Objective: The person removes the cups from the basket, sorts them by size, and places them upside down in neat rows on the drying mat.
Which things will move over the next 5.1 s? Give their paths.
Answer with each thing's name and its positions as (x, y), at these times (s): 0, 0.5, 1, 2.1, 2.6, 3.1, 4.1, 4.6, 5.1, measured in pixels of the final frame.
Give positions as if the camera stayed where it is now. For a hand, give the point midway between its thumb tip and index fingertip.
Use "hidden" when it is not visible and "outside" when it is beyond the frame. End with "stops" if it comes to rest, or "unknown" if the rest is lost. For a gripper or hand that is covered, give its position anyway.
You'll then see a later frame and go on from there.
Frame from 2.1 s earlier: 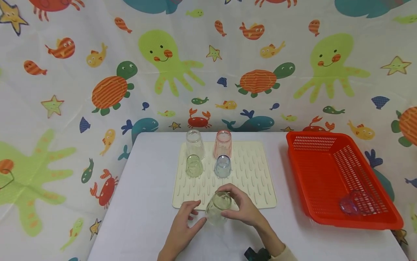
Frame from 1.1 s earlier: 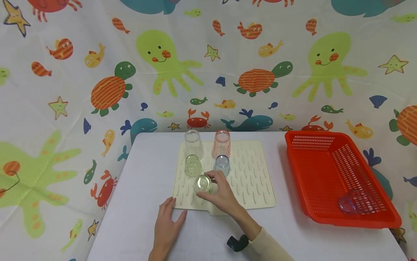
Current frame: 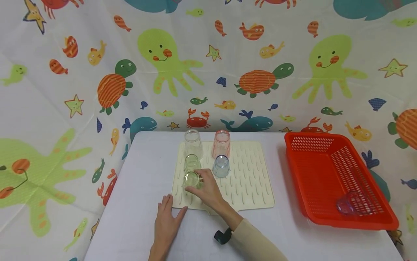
right hand: (186, 180) (184, 180) (185, 180) (190, 174) (194, 171) (202, 168) (223, 162) (232, 161) (243, 162)

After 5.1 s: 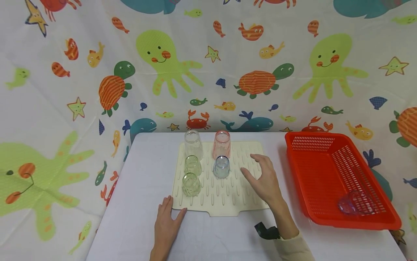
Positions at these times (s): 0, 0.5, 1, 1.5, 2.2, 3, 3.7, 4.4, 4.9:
large blue transparent cup: (355, 204) (355, 204) (355, 204) (355, 204) (355, 204) (355, 204) (355, 204) (350, 200) (340, 196)
right hand: (243, 163) (254, 165) (273, 166) (297, 167) (324, 173) (346, 182) (357, 194) (354, 198) (346, 194)

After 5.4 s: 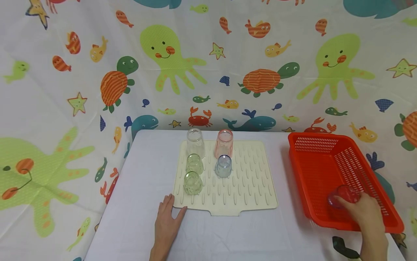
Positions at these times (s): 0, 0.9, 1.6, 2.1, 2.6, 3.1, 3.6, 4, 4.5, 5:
large blue transparent cup: (343, 197) (342, 196) (345, 188) (347, 184) (340, 182) (317, 178) (288, 177) (274, 177) (260, 180) (252, 183)
right hand: (345, 199) (344, 196) (346, 187) (349, 183) (339, 180) (314, 178) (285, 177) (269, 179) (255, 182) (247, 185)

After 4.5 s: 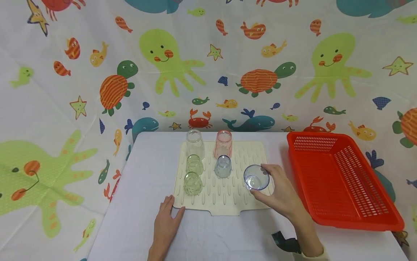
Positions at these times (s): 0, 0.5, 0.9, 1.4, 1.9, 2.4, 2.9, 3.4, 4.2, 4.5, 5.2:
large blue transparent cup: (256, 178) (249, 182) (242, 185) (232, 194) (228, 202) (227, 206) (227, 206) (226, 203) stops
left hand: (173, 203) (175, 201) (193, 198) (215, 200) (225, 203) (225, 209) (225, 210) (224, 204) (218, 202) (214, 206) (214, 210)
right hand: (253, 181) (246, 184) (239, 187) (229, 197) (223, 204) (221, 209) (221, 208) (221, 206) (224, 207) (231, 204) (228, 199)

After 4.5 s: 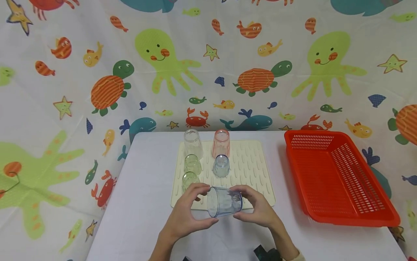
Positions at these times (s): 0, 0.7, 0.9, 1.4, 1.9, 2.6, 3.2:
large blue transparent cup: (224, 202) (223, 201) (223, 197) (226, 188) (223, 184) stops
left hand: (211, 205) (212, 209) (208, 208) (193, 211) (176, 206) (174, 202) unknown
right hand: (228, 203) (225, 198) (224, 193) (224, 184) (221, 180) stops

